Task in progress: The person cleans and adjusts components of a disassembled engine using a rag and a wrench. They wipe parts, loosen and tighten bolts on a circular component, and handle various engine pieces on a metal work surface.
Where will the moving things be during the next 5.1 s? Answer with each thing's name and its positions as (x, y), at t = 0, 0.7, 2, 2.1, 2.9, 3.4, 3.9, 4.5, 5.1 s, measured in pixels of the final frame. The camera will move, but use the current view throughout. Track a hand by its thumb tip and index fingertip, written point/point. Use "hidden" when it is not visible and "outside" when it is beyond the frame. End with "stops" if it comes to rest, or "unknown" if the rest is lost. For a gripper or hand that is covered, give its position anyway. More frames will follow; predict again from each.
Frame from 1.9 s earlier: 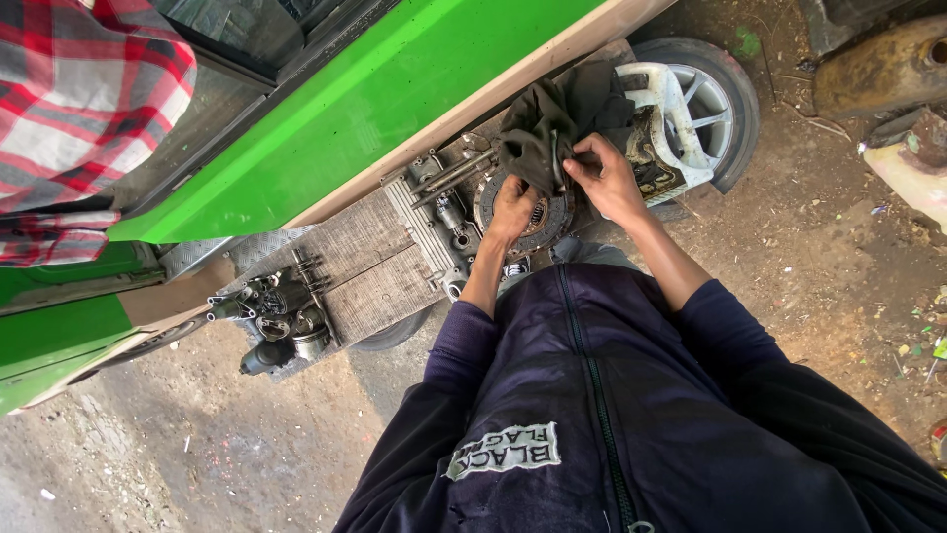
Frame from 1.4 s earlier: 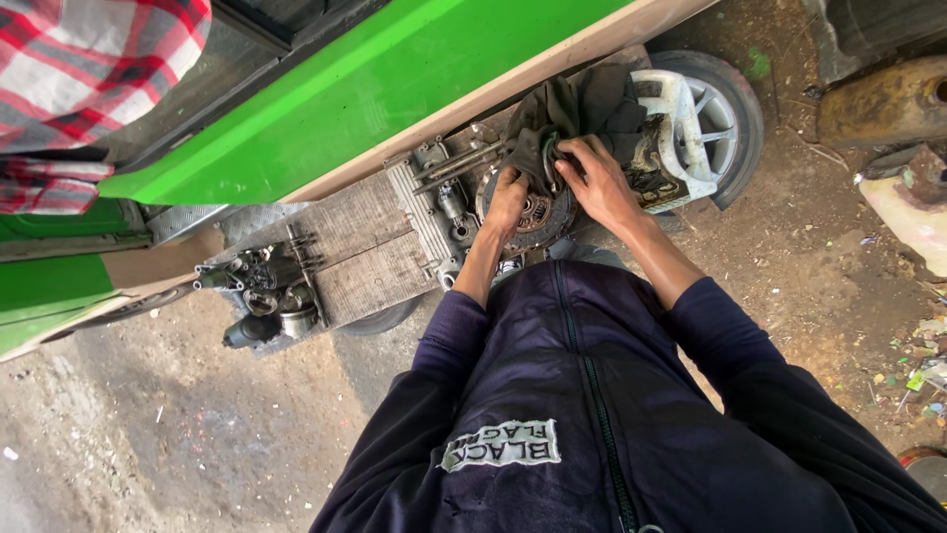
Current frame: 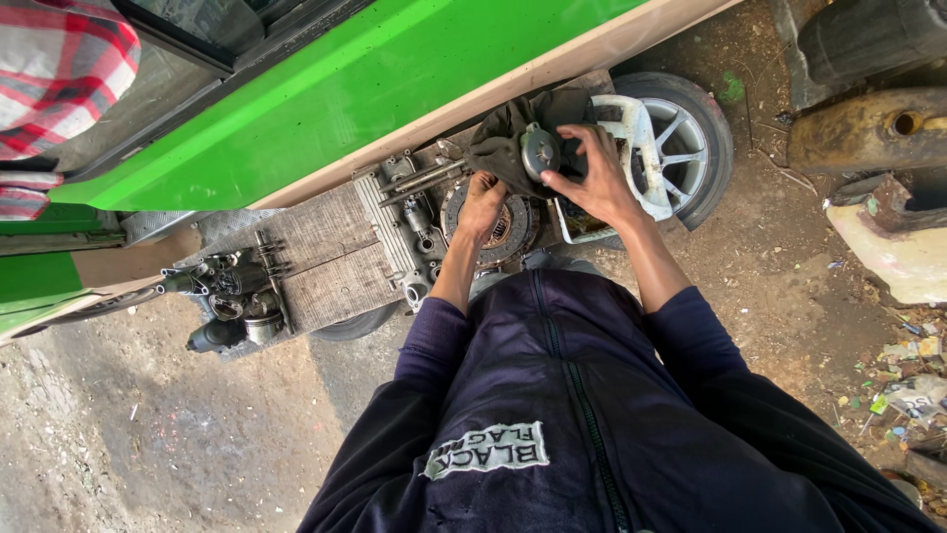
dark gray rag: (511, 141) (553, 118) (504, 137) stops
round metal cap: (539, 151) (602, 133) (381, 225) (382, 221) (406, 174) stops
left hand: (508, 182)/(518, 169) (554, 114)/(550, 113) (386, 278)/(388, 267) (384, 285)/(387, 273) (389, 268)/(383, 254) (320, 325)/(315, 317) (297, 340)/(301, 331) (308, 325)/(311, 320) (312, 320)/(317, 316)
right hand: (545, 184)/(566, 130) (601, 158)/(605, 131) (405, 240)/(413, 200) (405, 236)/(414, 197) (405, 259)/(401, 243) (362, 298)/(358, 288) (330, 323)/(328, 312) (301, 330)/(303, 316) (309, 326)/(313, 314)

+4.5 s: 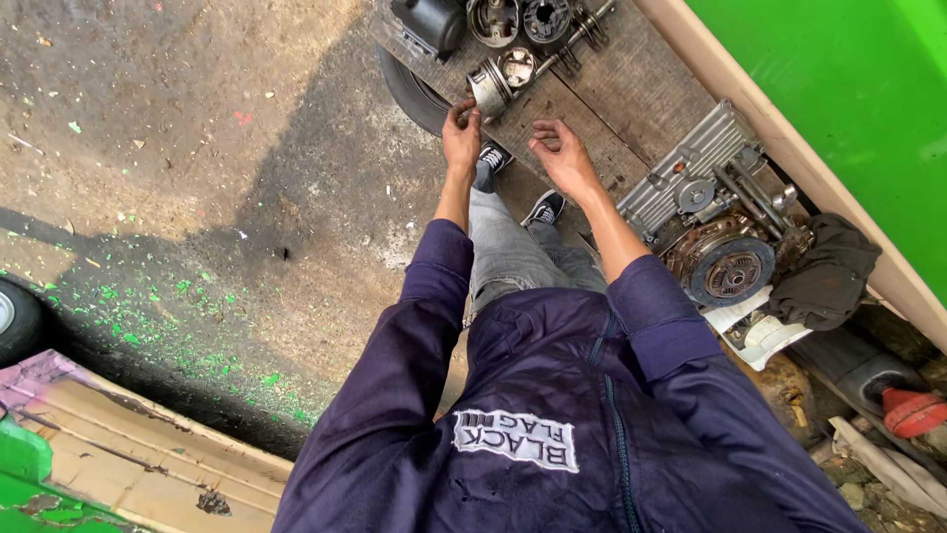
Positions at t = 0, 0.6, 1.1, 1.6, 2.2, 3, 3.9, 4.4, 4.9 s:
metal engine piston: (488, 90) (493, 95) (606, 128) (760, 232) (799, 262) (812, 247) (797, 242) (799, 241) (809, 242)
wire brush: hidden hidden hidden hidden hidden (793, 221) (820, 227) (839, 278) (823, 272)
left hand: (476, 110)/(472, 103) (483, 109)/(481, 107) (567, 133)/(563, 127) (709, 210)/(706, 205) (751, 237)/(741, 236) (760, 227)/(743, 226) (761, 215)/(746, 212) (763, 214)/(752, 214) (767, 215)/(753, 218)
right hand: (530, 143)/(536, 127) (537, 148)/(541, 136) (623, 179)/(625, 169) (750, 252)/(752, 242) (753, 283)/(758, 277) (770, 246)/(784, 233) (790, 249)/(801, 249) (803, 289)/(838, 274) (783, 284)/(817, 272)

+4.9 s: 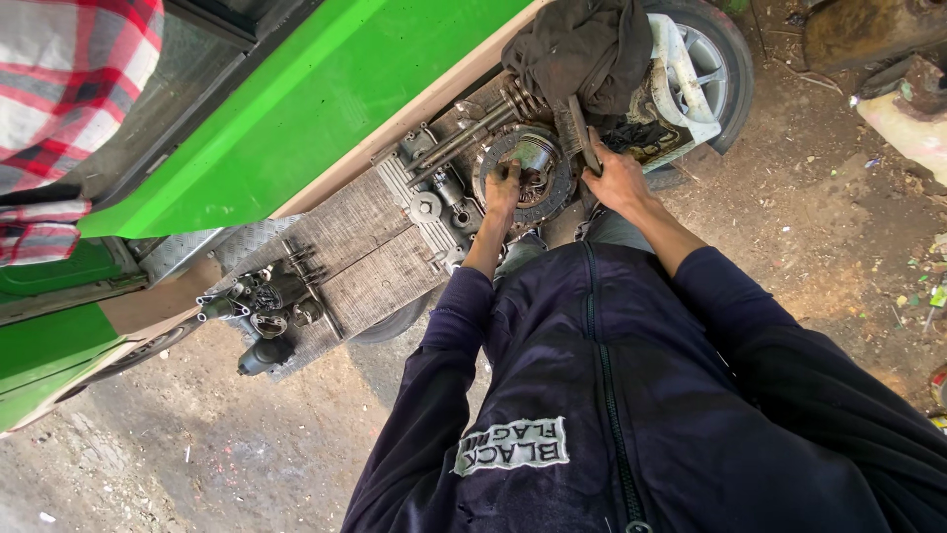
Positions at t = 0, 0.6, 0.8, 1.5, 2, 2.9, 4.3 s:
wire brush: (582, 133) (566, 138) (571, 139) (564, 144) (563, 145) (566, 142) (551, 139)
right hand: (581, 179)/(589, 131) (575, 180)/(576, 131) (577, 182)/(583, 146) (574, 186)/(584, 142) (576, 184)/(586, 147) (568, 180)/(577, 139) (567, 181)/(566, 134)

